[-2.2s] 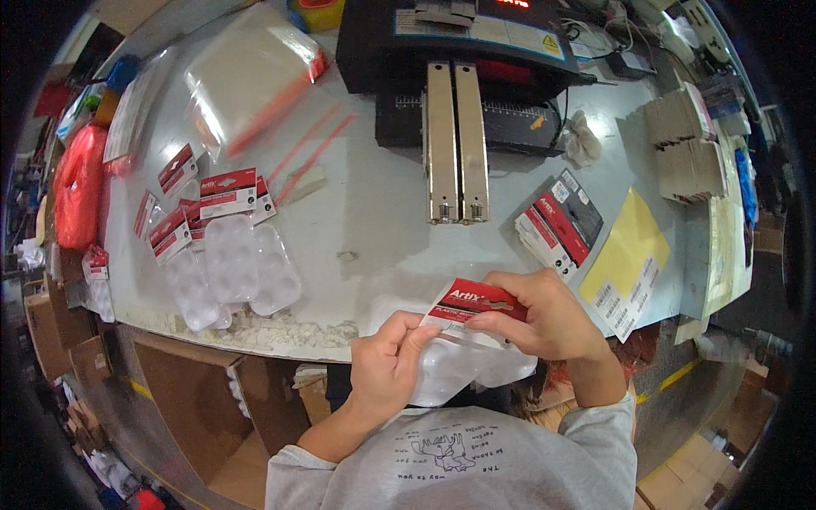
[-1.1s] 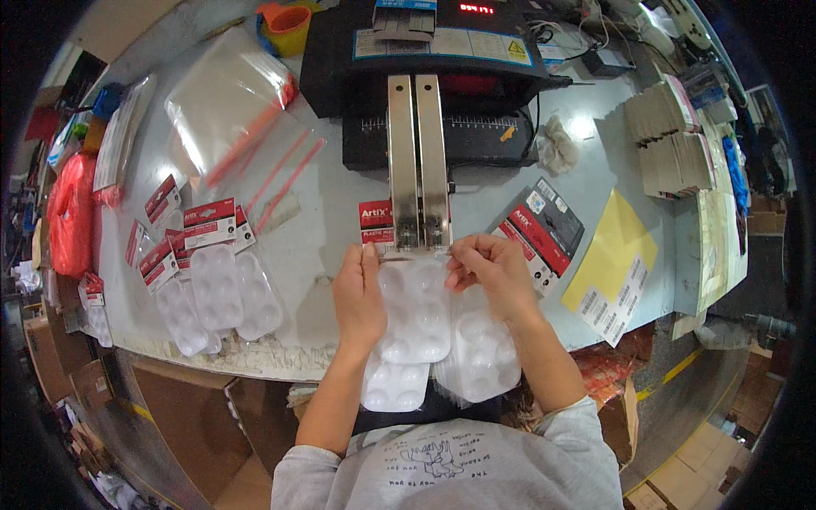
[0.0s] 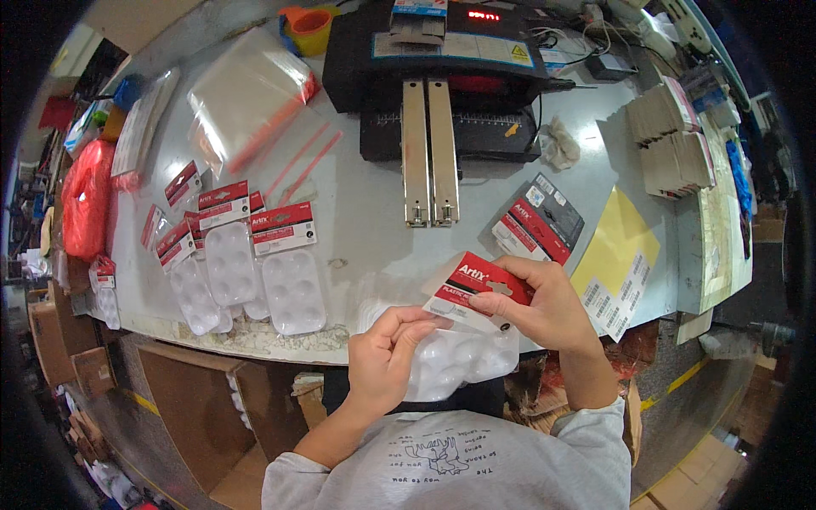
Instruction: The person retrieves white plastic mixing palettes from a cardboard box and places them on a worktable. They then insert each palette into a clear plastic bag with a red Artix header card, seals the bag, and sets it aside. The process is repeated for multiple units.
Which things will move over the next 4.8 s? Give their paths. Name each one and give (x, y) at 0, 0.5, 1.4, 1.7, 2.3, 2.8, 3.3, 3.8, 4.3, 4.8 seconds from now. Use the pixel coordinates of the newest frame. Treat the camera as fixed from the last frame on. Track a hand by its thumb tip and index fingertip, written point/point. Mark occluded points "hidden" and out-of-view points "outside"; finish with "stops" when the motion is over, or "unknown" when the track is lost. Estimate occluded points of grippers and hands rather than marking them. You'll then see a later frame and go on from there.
bagged white mixing palette: (440, 363) (418, 359) (424, 294) (283, 285) stops
red Artix header card: (478, 292) (430, 286) (415, 214) (277, 224) stops
bagged white mixing palette: hidden hidden (401, 350) (401, 350) (432, 355) (420, 359) (398, 359) (429, 373) (425, 363) (421, 336)
red Artix header card: (537, 226) (537, 226) (537, 226) (536, 223) (534, 234) (475, 284) (509, 264) (461, 306) (441, 292) (418, 254)
left hand: (423, 324)/(430, 317) (386, 305)/(391, 311) (378, 238)/(385, 249) (316, 256)/(290, 248) (414, 303)/(423, 302) (405, 309)/(415, 312) (376, 313)/(388, 314) (422, 331)/(427, 328) (392, 313)/(399, 315) (377, 271)/(382, 283)
right hand: (477, 307)/(482, 288) (482, 300)/(481, 290) (467, 228)/(459, 243) (513, 231)/(547, 187) (535, 217)/(540, 200) (459, 311)/(519, 244) (481, 271)/(525, 240) (445, 317)/(460, 295) (477, 280)/(481, 268) (466, 280)/(461, 291)

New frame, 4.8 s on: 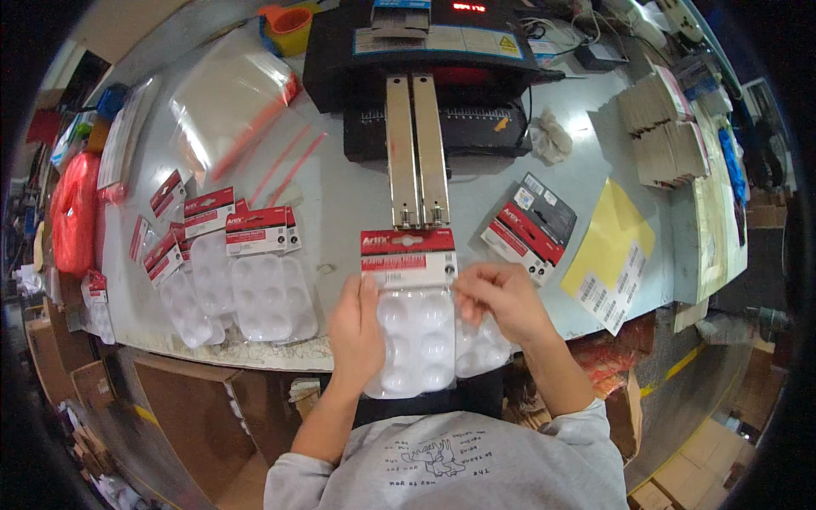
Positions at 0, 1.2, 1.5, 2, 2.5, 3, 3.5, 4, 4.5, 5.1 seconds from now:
bagged white mixing palette: (416, 342) (415, 295) (270, 289) (300, 282) (300, 282) (300, 282) (300, 282) hidden hidden hidden
red Artix header card: (408, 258) (407, 211) (256, 225) (282, 216) (282, 216) (282, 216) (282, 216) hidden hidden hidden
bagged white mixing palette: hidden (399, 360) (399, 360) (447, 334) (437, 370) (415, 358) (414, 295) (315, 275) stops
red Artix header card: (529, 229) (529, 229) (527, 226) (547, 224) (459, 303) (418, 279) (404, 212) (295, 208) stops
bagged white mixing palette: hidden hidden hidden hidden hidden hidden (398, 359) (398, 359) (394, 358) (419, 377)
red Artix header card: hidden hidden hidden hidden (530, 228) (530, 228) (530, 228) (522, 229) (521, 227) (446, 314)
left hand: (367, 276)/(373, 288) (359, 243)/(364, 251) (335, 274)/(315, 261) (409, 301)/(400, 302) (417, 326)/(418, 323) (372, 309)/(381, 313) (367, 235)/(373, 254) (263, 257)/(247, 241) (361, 315)/(361, 311) (408, 335)/(410, 336)
right hand: (460, 282)/(454, 293) (466, 232)/(463, 233) (505, 241)/(548, 184) (525, 239)/(537, 210) (452, 324)/(465, 296) (469, 310)/(466, 313) (458, 231)/(451, 241) (512, 215)/(547, 180) (510, 218)/(529, 184) (444, 320)/(451, 300)

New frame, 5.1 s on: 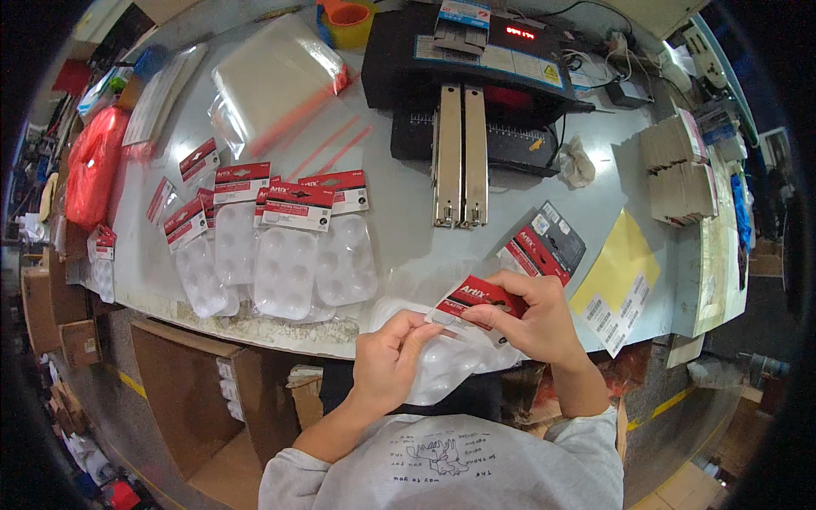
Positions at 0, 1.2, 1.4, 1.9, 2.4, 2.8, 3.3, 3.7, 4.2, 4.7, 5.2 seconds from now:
bagged white mixing palette: (440, 366) (435, 297) (436, 290) (439, 290) (275, 278) stops
red Artix header card: (476, 307) (439, 222) (439, 214) (440, 212) (278, 210) stops
bagged white mixing palette: hidden (418, 348) (418, 348) (418, 348) (418, 348) (424, 335) (440, 351) (443, 362) (430, 348) (438, 316) (438, 289)
red Artix header card: (542, 249) (542, 249) (542, 249) (542, 249) (535, 253) (540, 250) (536, 267) (481, 295) (441, 278) (436, 243) (437, 217)
left hand: (431, 327)/(432, 329) (403, 237)/(402, 255) (403, 225)/(402, 246) (403, 231)/(405, 248) (431, 290)/(405, 277) (467, 290)/(452, 284) (423, 302)/(434, 294) (434, 318)/(442, 316) (396, 296)/(400, 297) (402, 257)/(413, 267) (406, 230)/(407, 249)
right hand: (470, 314)/(477, 297) (483, 248)/(477, 256) (484, 237)/(476, 244) (484, 236)/(474, 244) (515, 255)/(557, 211) (501, 273)/(555, 218) (526, 260)/(543, 241) (468, 309)/(484, 288) (491, 299)/(491, 300) (482, 268)/(477, 276) (482, 239)/(473, 248)

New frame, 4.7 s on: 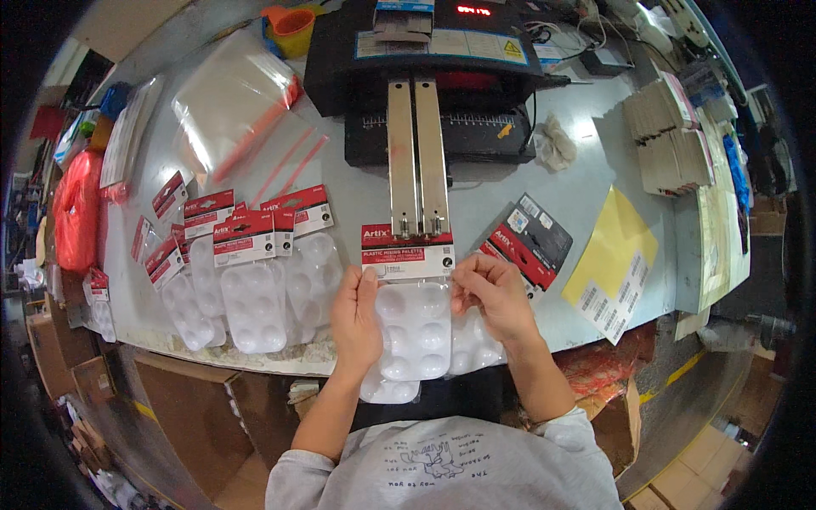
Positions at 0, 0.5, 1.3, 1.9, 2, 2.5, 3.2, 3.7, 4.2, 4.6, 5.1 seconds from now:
red Artix header card: (298, 210) (298, 210) (298, 210) (298, 210) (298, 210) (298, 210) (298, 210) (298, 210) (298, 210) (237, 228) (198, 239)
bagged white mixing palette: (414, 330) (413, 300) (284, 296) (284, 296) (284, 296) (284, 296) (284, 296) hidden hidden hidden hidden
red Artix header card: (407, 251) (407, 222) (268, 225) (268, 225) (268, 225) (268, 225) (268, 225) (268, 225) (268, 225) (211, 237) (181, 250)
bagged white mixing palette: (389, 380) (389, 380) (390, 363) (415, 385) (414, 385) (402, 367) (414, 302) (253, 303) (232, 307) (188, 309) (180, 317)
red Artix header card: (525, 245) (525, 245) (520, 248) (441, 315) (441, 320) (405, 292) (406, 219) (216, 248) (207, 248) (166, 256) (153, 272)
packaged palette with red header: (182, 295) (182, 295) (182, 295) (182, 295) (182, 295) (182, 295) (182, 295) (182, 295) (182, 295) (148, 306) (129, 304)
packaged palette with red header: (209, 251) (209, 251) (209, 251) (209, 251) (209, 251) (209, 251) (209, 251) (209, 251) (209, 251) (165, 225) (142, 241)
left hand: (370, 273)/(385, 280) (373, 242)/(378, 261) (374, 320)/(358, 319) (403, 338)/(406, 333) (402, 337)/(405, 334) (360, 318)/(370, 320) (373, 244)/(378, 256) (282, 280)/(243, 268) (328, 298)/(284, 253) (277, 304)/(257, 263) (378, 316)/(350, 313)
right hand: (458, 273)/(454, 282) (457, 241)/(448, 251) (492, 280)/(541, 215) (429, 331)/(438, 301) (431, 334)/(443, 307) (460, 323)/(453, 320) (459, 246)/(453, 251) (492, 276)/(546, 212) (512, 255)/(544, 210) (511, 262)/(545, 212) (530, 241)/(549, 216)

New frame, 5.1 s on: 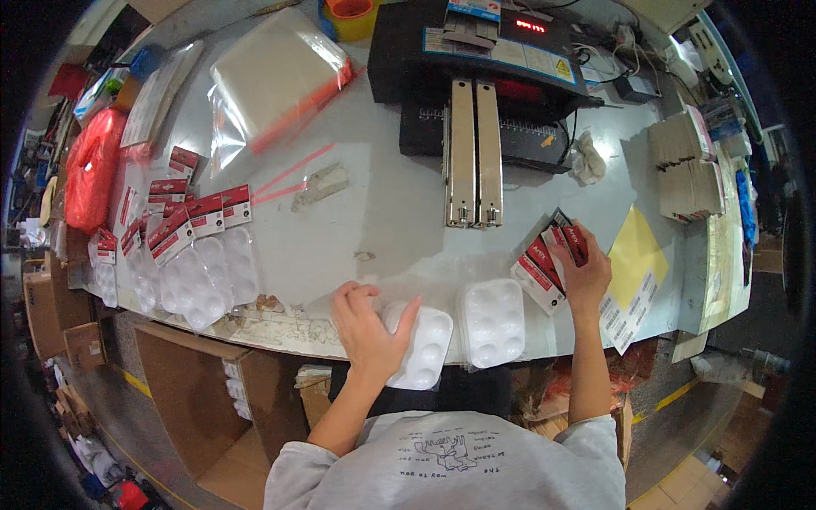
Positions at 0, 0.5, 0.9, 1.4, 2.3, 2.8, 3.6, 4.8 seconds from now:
bagged white mixing palette: (417, 347) (445, 368) (448, 363) (451, 346) (388, 293) (274, 288) stops
red Artix header card: (551, 261) (479, 302) (482, 303) (463, 274) (381, 219) (279, 226) stops
bagged white mixing palette: hidden hidden hidden hidden (409, 345) (406, 341) (463, 355) (453, 291)
red Artix header card: hidden (555, 253) (555, 253) (555, 253) (548, 252) (549, 263) (495, 298) (449, 213)
left hand: (408, 304)/(381, 298) (433, 335)/(438, 328) (435, 325)/(440, 325) (415, 293)/(421, 294) (347, 241)/(350, 249) (388, 310)/(373, 303) (455, 317)/(455, 316) (413, 232)/(414, 255)
right hand: (556, 247)/(575, 225) (469, 322)/(482, 284) (471, 321)/(484, 299) (504, 305)/(501, 308) (533, 245)/(556, 221) (529, 282)/(569, 228) (486, 298)/(492, 278) (497, 240)/(491, 247)

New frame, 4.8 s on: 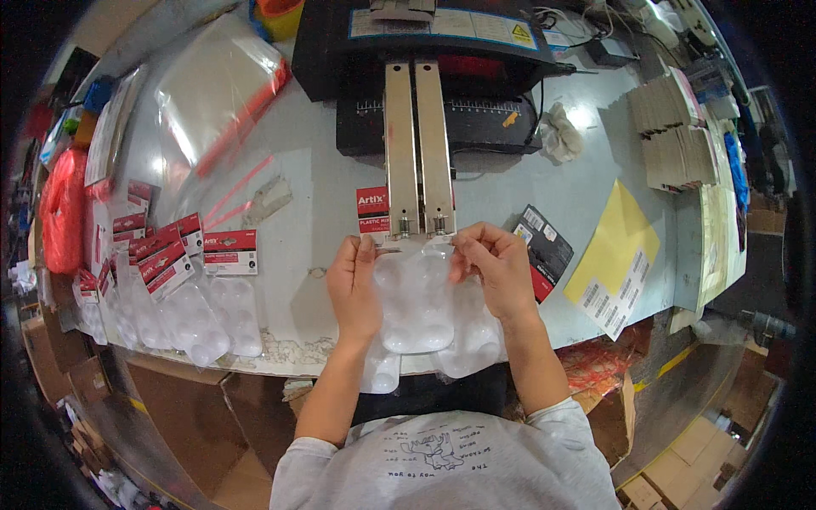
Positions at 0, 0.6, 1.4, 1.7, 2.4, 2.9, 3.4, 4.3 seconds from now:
bagged white mixing palette: (416, 301) (235, 302) stops
red Artix header card: (404, 214) (220, 237) stops
bagged white mixing palette: (380, 363) (368, 355) (407, 355) (427, 380) (425, 385) (433, 385) (414, 370) (308, 313)
red Artix header card: (534, 252) (518, 265) (517, 267) (516, 301) (462, 329) (458, 333) (410, 291) (288, 238)
left hand: (366, 242)/(371, 265) (371, 313)/(343, 296) (384, 318)/(391, 302) (415, 339)/(425, 325) (417, 341)/(424, 335) (408, 338)/(408, 334) (366, 305)/(372, 321) (263, 262)/(269, 269)
right hand: (460, 239)/(455, 247) (493, 289)/(545, 221) (479, 296)/(522, 236) (484, 316)/(512, 274) (461, 305)/(472, 293) (462, 313)/(481, 294) (463, 315)/(458, 323) (505, 259)/(541, 223)

